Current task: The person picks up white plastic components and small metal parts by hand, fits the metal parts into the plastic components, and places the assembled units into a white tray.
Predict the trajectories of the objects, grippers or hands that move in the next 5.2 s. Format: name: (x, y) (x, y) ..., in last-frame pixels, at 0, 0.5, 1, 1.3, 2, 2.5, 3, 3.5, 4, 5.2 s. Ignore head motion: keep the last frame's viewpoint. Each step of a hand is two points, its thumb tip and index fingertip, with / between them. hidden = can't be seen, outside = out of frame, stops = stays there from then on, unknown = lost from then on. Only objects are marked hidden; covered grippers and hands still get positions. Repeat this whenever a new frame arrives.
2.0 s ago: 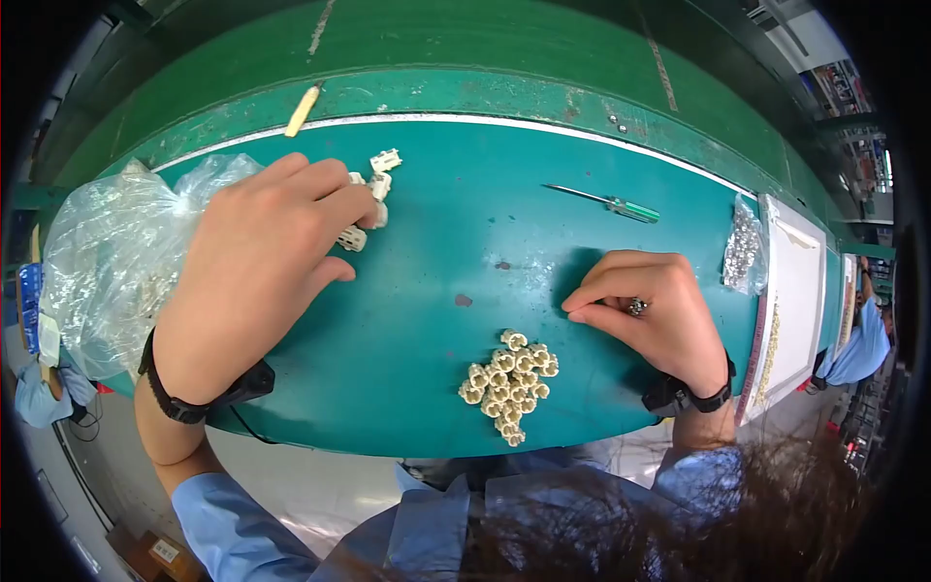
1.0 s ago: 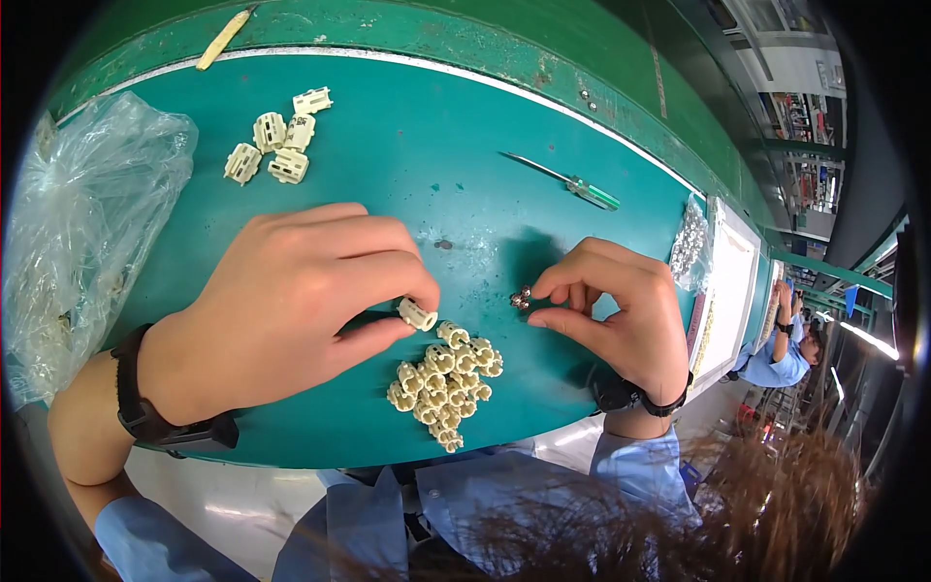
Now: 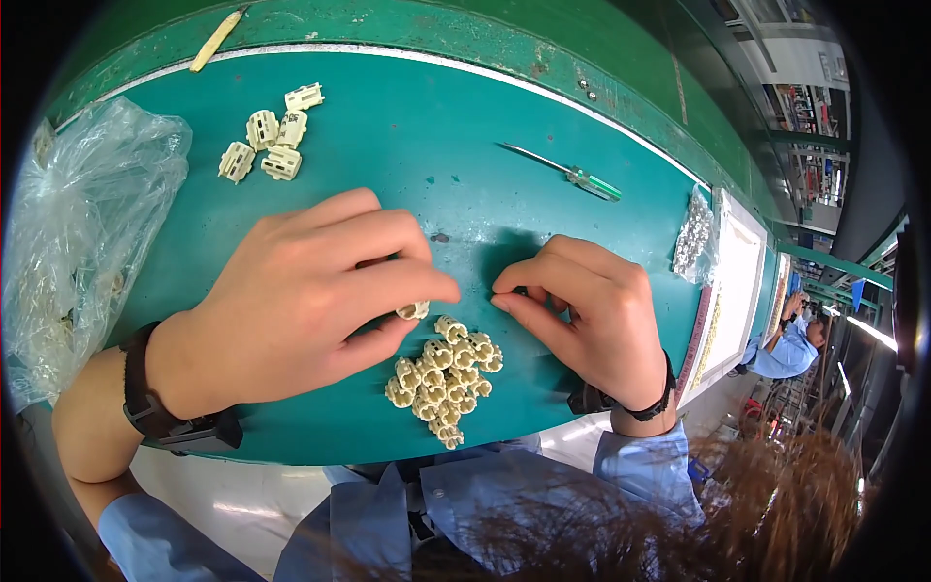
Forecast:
white plastic component: (413, 308) (429, 304) (433, 305) (454, 288) (457, 310) (455, 311) (454, 309) (431, 308) (378, 273) (383, 281)
small metal part: (506, 297) (499, 297) (491, 297) (492, 295) (468, 311) (463, 314) (460, 314) hidden hidden hidden
left hand: (386, 314)/(420, 307) (402, 315)/(437, 287) (404, 320)/(426, 293) (426, 307)/(436, 284) (432, 325)/(433, 299) (431, 325)/(428, 302) (434, 325)/(436, 302) (401, 317)/(431, 298) (409, 284)/(416, 254) (372, 341)/(376, 301)
right hand: (506, 304)/(505, 289) (506, 294)/(504, 276) (498, 306)/(493, 286) (504, 303)/(498, 285) (480, 325)/(482, 306) (474, 327)/(473, 307) (472, 330)/(470, 306) (527, 278)/(532, 263) (535, 251)/(543, 250) (527, 268)/(542, 255)

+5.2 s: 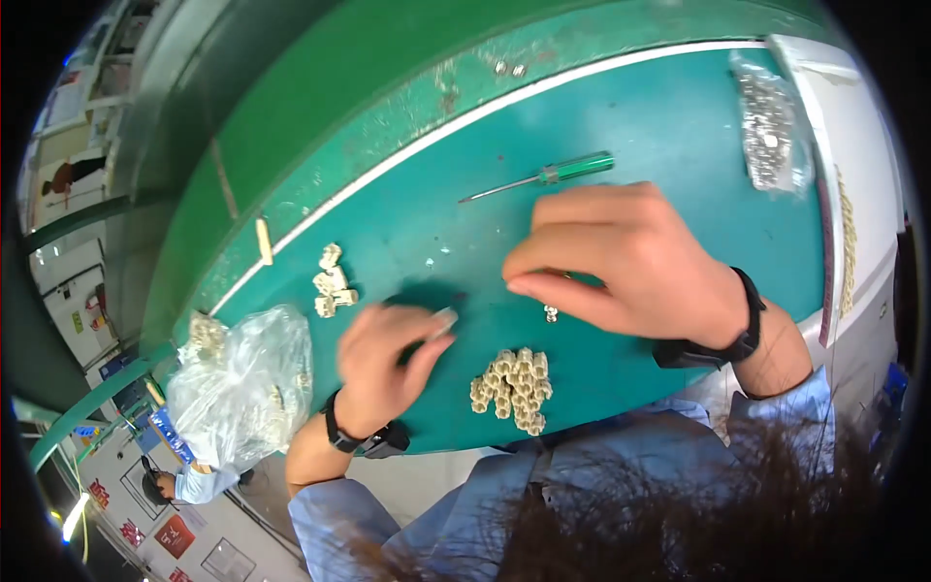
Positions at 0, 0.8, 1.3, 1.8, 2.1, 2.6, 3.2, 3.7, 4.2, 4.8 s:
white plastic component: (442, 322) (371, 282) (460, 303) (472, 317) (475, 317) (478, 317) (471, 311) (464, 310) (454, 284) (492, 322)
small metal part: (551, 314) (551, 314) (551, 314) (551, 314) (551, 314) (551, 314) (551, 314) (551, 314) (551, 314) (527, 300)
left hand: (451, 361)/(435, 340) (392, 288)/(390, 271) (461, 309)/(456, 287) (474, 332)/(481, 313) (478, 332)/(484, 315) (482, 331)/(484, 313) (475, 325)/(479, 310) (464, 320)/(468, 304) (456, 295)/(455, 279) (494, 334)/(482, 316)
right hand: (525, 284)/(530, 270) (502, 213)/(499, 194) (739, 125)/(735, 112) (743, 142)/(731, 117) (749, 172)/(737, 141) (750, 156)/(736, 129) (705, 340)/(711, 308) (667, 352)/(674, 313) (686, 360)/(679, 357) (529, 298)/(519, 292)

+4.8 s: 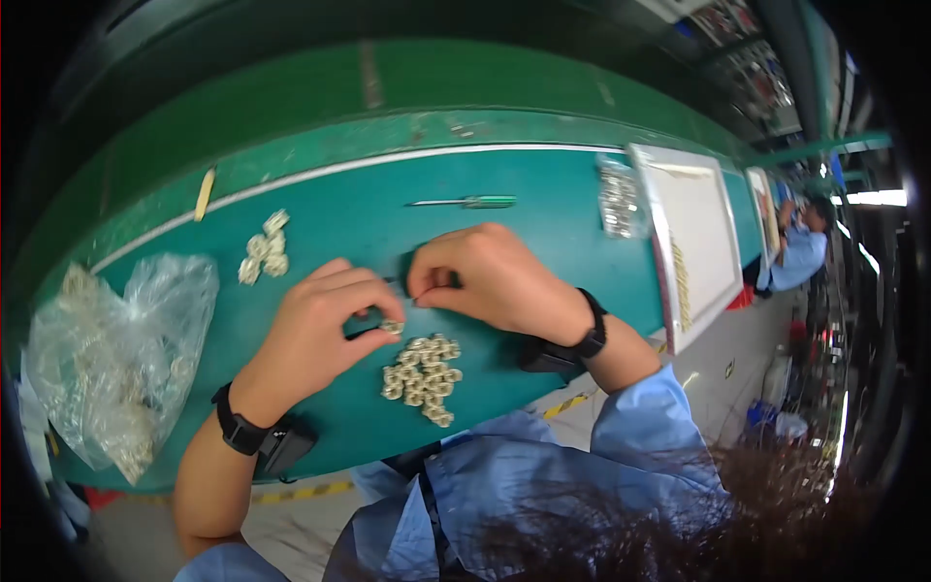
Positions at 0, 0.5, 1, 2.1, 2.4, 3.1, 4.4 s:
white plastic component: (391, 326) (393, 337) (391, 335) (388, 333) (395, 355) stops
white plastic component: (276, 265) (276, 265) (276, 265) (276, 265) (276, 265) (273, 273) (388, 332)
small metal part: (425, 302) (407, 298) (396, 329) hidden hidden hidden hidden
left hand: (389, 342)/(384, 319) (383, 358)/(387, 324) (375, 352)/(386, 324) (373, 354)/(383, 323) (375, 381)/(382, 349) (265, 307)/(262, 270) (377, 347)/(384, 325)
right hand: (424, 306)/(417, 299) (419, 305)/(408, 285) (412, 330)/(401, 312) (457, 308)/(448, 289) (468, 320)/(458, 310) (432, 309)/(423, 296) (437, 318)/(431, 300)

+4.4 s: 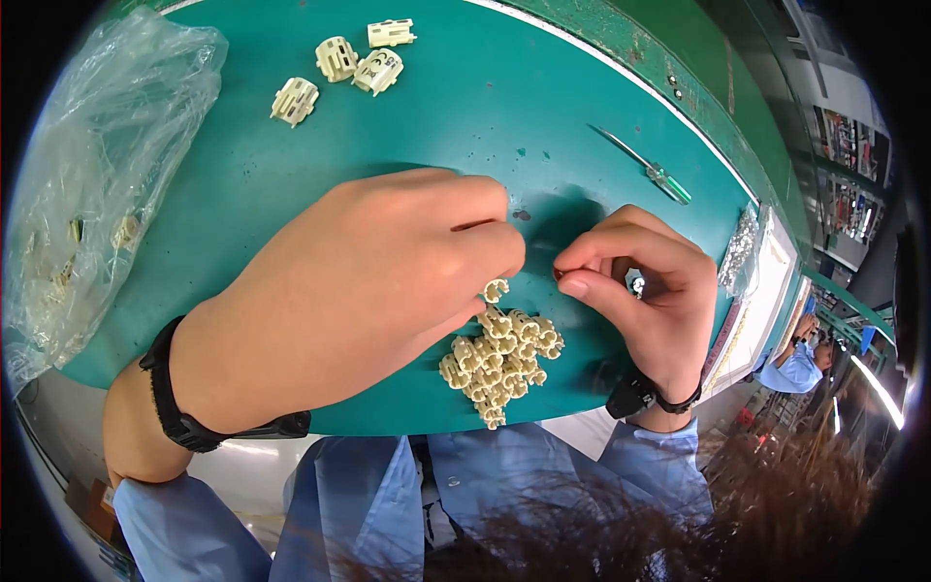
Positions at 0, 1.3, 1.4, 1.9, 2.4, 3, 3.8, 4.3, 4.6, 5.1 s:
white plastic component: (495, 290) (499, 289) (497, 288) (506, 290) (508, 312) (508, 312) hidden hidden hidden hidden
white plastic component: (294, 100) (294, 100) (294, 100) (294, 100) (294, 100) (399, 142) (545, 274) (546, 274) (542, 272) (528, 275)
small metal part: (559, 274) (506, 293) (505, 294) hidden hidden hidden hidden hidden hidden hidden
small metal part: hidden hidden hidden hidden hidden (570, 244) (573, 256) (565, 267) (543, 279) (536, 281)
left hand: (459, 295)/(494, 276) (478, 298)/(495, 276) (477, 297)/(496, 275) (476, 302)/(499, 278) (457, 308)/(485, 285) (370, 149)/(387, 119) (519, 287)/(546, 260) (520, 285)/(541, 264) (521, 286)/(536, 263) (511, 287)/(525, 264)
right hand: (554, 293)/(561, 267) (517, 313)/(522, 285) (516, 313)/(520, 285) (545, 304)/(554, 276) (594, 297)/(599, 285) (578, 255)/(582, 239) (581, 268)/(583, 251) (573, 276)/(573, 261) (559, 289)/(557, 271) unknown

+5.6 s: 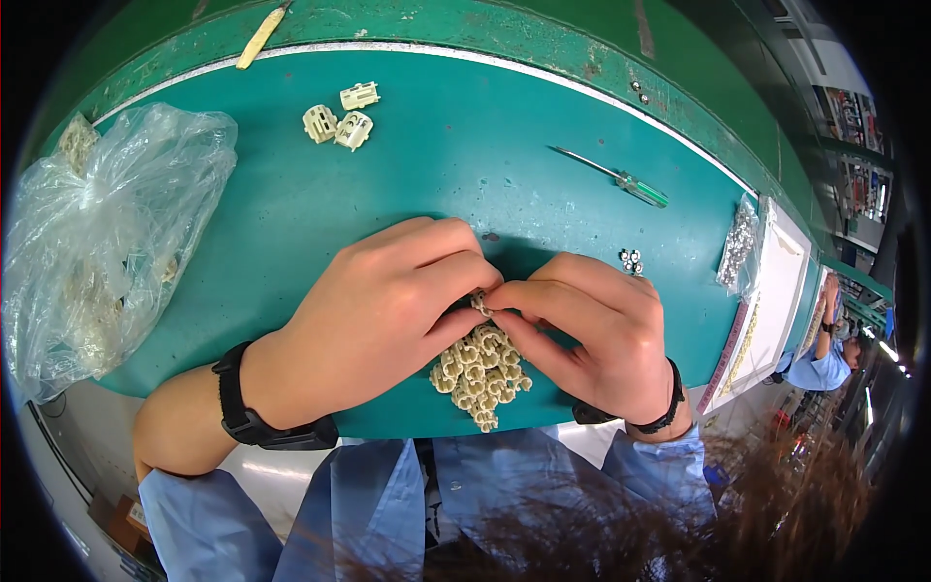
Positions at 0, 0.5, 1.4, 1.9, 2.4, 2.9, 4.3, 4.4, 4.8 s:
white plastic component: (480, 301) (481, 315) (484, 326) stops
white plastic component: (354, 129) (354, 129) (346, 144) (479, 277) (482, 286) (481, 287) (480, 305) stops
small metal part: hidden (582, 273) (559, 271) (546, 269) (525, 283) (487, 290) hidden hidden hidden
left hand: (470, 312)/(478, 289) (448, 322)/(481, 298) (333, 166)/(350, 125) (464, 284)/(494, 255) (467, 306)/(485, 271) (470, 295)/(478, 265) (426, 312)/(476, 285) (414, 286)/(463, 253) (300, 171)/(307, 123)
right hand: (509, 318)/(496, 297) (608, 283)/(607, 255) (569, 272)/(562, 259) (559, 283)/(557, 261) (534, 294)/(532, 275) (503, 297)/(498, 278) (625, 262)/(629, 248) (616, 273)/(615, 252) (579, 269)/(573, 262)

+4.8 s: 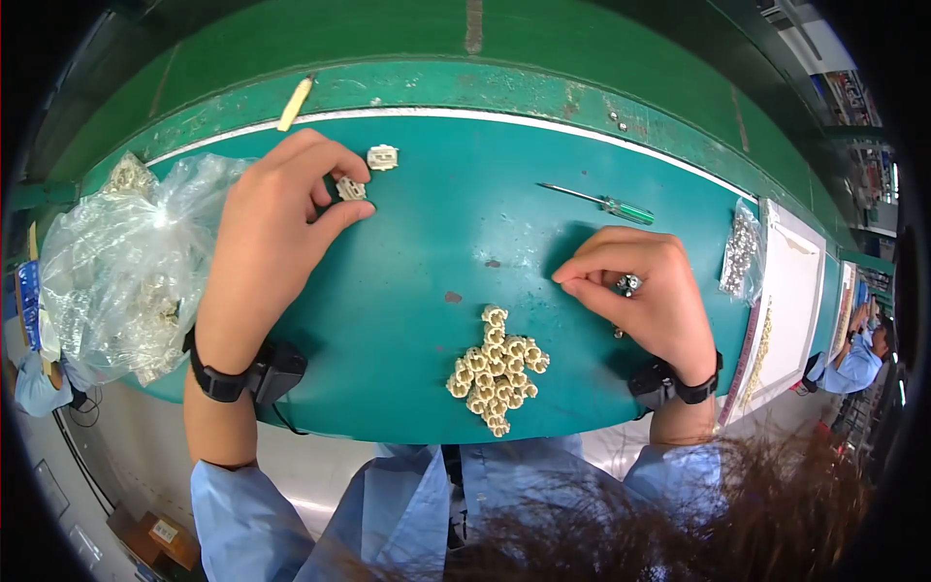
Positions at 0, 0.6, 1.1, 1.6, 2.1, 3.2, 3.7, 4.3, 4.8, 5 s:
white plastic component: (351, 189) (447, 290) (448, 288) (466, 279) (482, 291) hidden (484, 291) (479, 299) (478, 280) (477, 280)
small metal part: hidden (548, 283) (545, 284) (545, 284) (541, 285) (490, 291) (491, 295) hidden hidden hidden
left hand: (340, 215)/(342, 178) (438, 309)/(452, 284) (440, 307)/(454, 281) (457, 289)/(477, 261) (470, 310)/(487, 279) unknown
right hand: (574, 285)/(567, 279) (563, 289)/(560, 270) (581, 279)/(572, 270) (577, 284)/(578, 266) (551, 287)/(550, 273) (497, 305)/(501, 282) (500, 306)/(502, 282) (557, 289)/(556, 267) (547, 295)/(548, 274) (541, 297)/(542, 276)

